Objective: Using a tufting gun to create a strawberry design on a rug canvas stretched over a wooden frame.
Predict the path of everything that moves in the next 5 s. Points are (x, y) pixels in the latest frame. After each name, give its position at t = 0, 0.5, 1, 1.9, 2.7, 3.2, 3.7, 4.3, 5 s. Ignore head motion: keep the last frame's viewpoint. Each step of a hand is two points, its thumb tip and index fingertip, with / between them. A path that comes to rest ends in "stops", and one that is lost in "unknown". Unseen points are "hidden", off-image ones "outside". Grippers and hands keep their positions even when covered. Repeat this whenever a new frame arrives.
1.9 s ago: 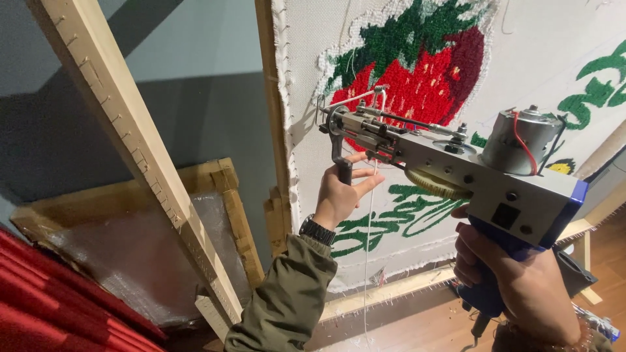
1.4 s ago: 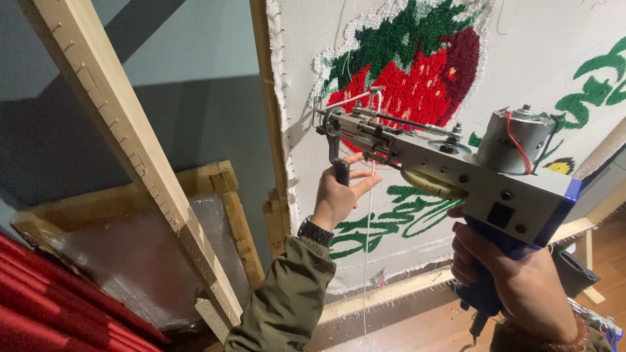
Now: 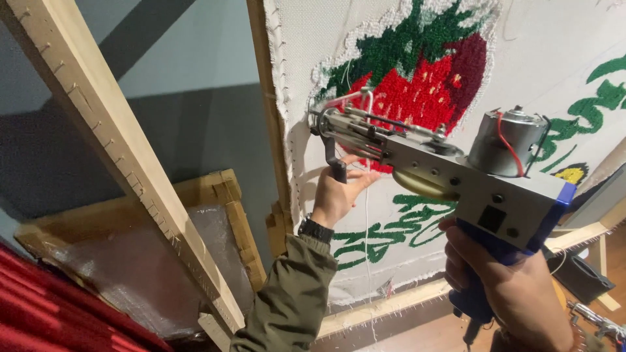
silver and blue tufting gun threaded with white yarn: (456, 181) (477, 190) (514, 205) (472, 190) (465, 188) (451, 179) (458, 177) (507, 196) (480, 192)
left hand: (377, 173)/(357, 157) (384, 180)/(380, 173) (401, 193)/(400, 190) (381, 189)/(382, 186) (381, 185)/(380, 182) (382, 175)/(372, 169) (383, 175)/(374, 163) (399, 186)/(399, 183) (390, 191)/(389, 188)
right hand: (450, 232)/(445, 232) (472, 245)/(461, 232) (507, 266)/(491, 248) (473, 246)/(460, 234) (465, 241)/(453, 230) (448, 230)/(454, 237) (456, 231)/(445, 224) (503, 255)/(487, 239) (479, 248)/(466, 235)

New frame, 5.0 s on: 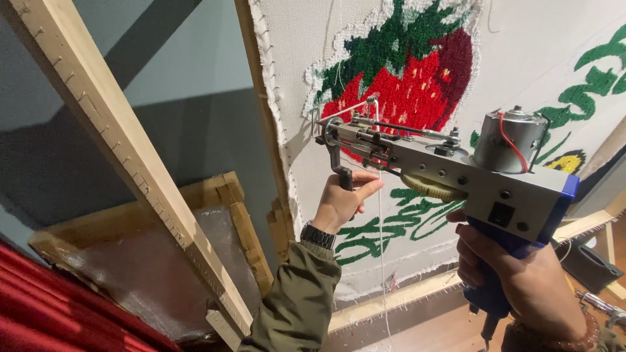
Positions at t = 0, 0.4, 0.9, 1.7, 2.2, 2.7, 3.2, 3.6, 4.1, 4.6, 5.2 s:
silver and blue tufting gun threaded with white yarn: (463, 179) (459, 175) (439, 172) (443, 167) (467, 179) (508, 185) (479, 182) (469, 178) (443, 173) (438, 166) (474, 182)
left hand: (380, 183)/(380, 180) (376, 180)/(376, 181) (373, 170)/(370, 169) (374, 164)/(370, 160) (383, 174)/(380, 172) (396, 175)/(393, 177) (383, 183)/(386, 186) (380, 182)/(379, 183) (376, 170)/(375, 172) (374, 162)/(371, 168) (387, 175)/(385, 170)
right hand: (461, 230)/(450, 219) (458, 224)/(448, 216) (440, 220)/(432, 216) (441, 213)/(432, 207) (465, 230)/(454, 220) (501, 239)/(486, 222) (477, 235)/(465, 223) (467, 229)/(457, 221) (443, 220)/(434, 216) (432, 209)/(439, 220) (471, 231)/(458, 219)

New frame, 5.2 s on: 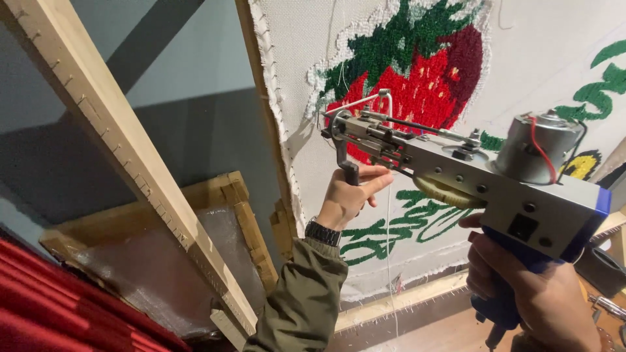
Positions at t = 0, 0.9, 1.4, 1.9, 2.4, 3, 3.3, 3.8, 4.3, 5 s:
silver and blue tufting gun threaded with white yarn: (481, 187) (542, 206) (533, 208) (528, 208) (537, 210) (513, 205) (502, 201) (502, 197) (499, 192) (490, 195)
left hand: (390, 178)/(388, 173) (423, 189)/(420, 189) (320, 131)/(309, 124) (312, 121)/(314, 121) (343, 153)/(344, 154) (398, 202)/(380, 194) (401, 206)/(395, 215) (387, 200)/(394, 210) (387, 189)/(387, 193) (390, 190)/(390, 188)
right hand: (478, 239)/(464, 225) (540, 260)/(514, 238) (533, 259)/(508, 241) (532, 260)/(506, 242) (541, 263)/(514, 244) (514, 257)/(493, 239) (507, 252)/(488, 236) (502, 247)/(483, 230) (522, 237)/(489, 231) (501, 244)/(480, 234)

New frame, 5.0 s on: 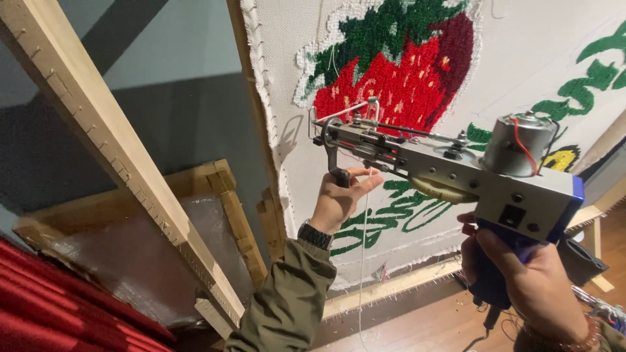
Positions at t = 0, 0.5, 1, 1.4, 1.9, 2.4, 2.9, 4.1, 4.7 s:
silver and blue tufting gun threaded with white yarn: (473, 183) (462, 170) (457, 167) (453, 168) (437, 160) (438, 154) (464, 166) (467, 177) (436, 165)
left hand: (377, 178)/(377, 176) (377, 163)/(371, 163) (374, 160)/(370, 158) (373, 160)/(368, 157) (366, 153)/(360, 153) (366, 145)/(365, 144) (371, 156)/(375, 156) (377, 171)/(379, 169) (367, 155)/(368, 158)
right hand: (482, 230)/(462, 221) (473, 222)/(456, 217) (466, 219)/(448, 216) (460, 219)/(446, 211) (443, 210)/(430, 209) (441, 203)/(426, 204) (461, 219)/(444, 205) (470, 228)/(452, 220) (436, 216)/(424, 210)

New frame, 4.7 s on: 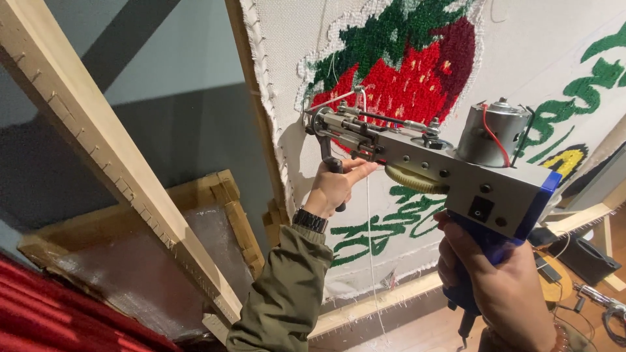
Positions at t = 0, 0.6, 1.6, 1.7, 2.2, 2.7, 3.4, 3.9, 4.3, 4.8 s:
silver and blue tufting gun threaded with white yarn: (446, 173) (465, 180) (462, 179) (452, 178) (440, 180) (441, 175) (450, 167) (499, 188) (519, 189) (533, 191)
left hand: (373, 164)/(374, 167) (379, 171)/(375, 170) (384, 171)/(379, 174) (379, 169)/(377, 168) (374, 167)/(363, 178) (373, 163)/(372, 168) (374, 155)/(374, 158) (400, 172)/(404, 175) (407, 178)/(412, 183) (411, 189)/(417, 184)
right hand: (450, 226)/(436, 220) (468, 236)/(455, 226) (468, 237)/(452, 227) (458, 236)/(445, 225) (446, 230)/(436, 222) (446, 225)/(435, 220) (450, 219)/(439, 214) (508, 246)/(485, 226) (527, 249)/(497, 231) (545, 253)/(511, 232)

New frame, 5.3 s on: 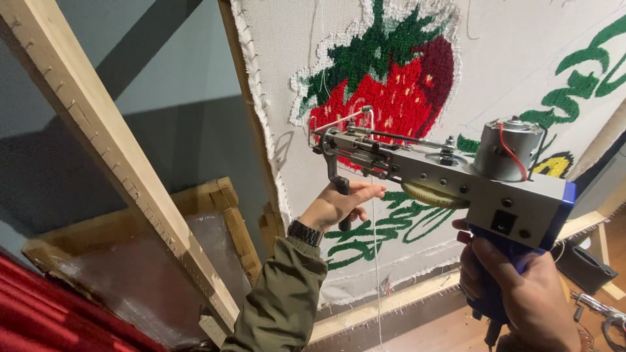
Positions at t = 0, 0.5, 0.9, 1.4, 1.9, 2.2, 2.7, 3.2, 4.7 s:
silver and blue tufting gun threaded with white yarn: (465, 189) (446, 179) (436, 177) (418, 175) (424, 163) (429, 165) (471, 181) (462, 185) (415, 179)
left hand: (380, 187)/(384, 191) (370, 181)/(375, 177) (366, 174)/(369, 175) (357, 169)/(357, 173) (359, 155)/(355, 154) (362, 157)/(359, 159) (381, 168)/(386, 172) (381, 179)/(383, 183) (361, 170)/(353, 178)
right hand: (475, 239)/(455, 226) (454, 227)/(438, 219) (446, 224)/(428, 216) (421, 221)/(411, 215) (426, 207)/(414, 207) (430, 208)/(417, 203) (478, 231)/(458, 216) (472, 236)/(452, 225) (418, 225)/(404, 221)

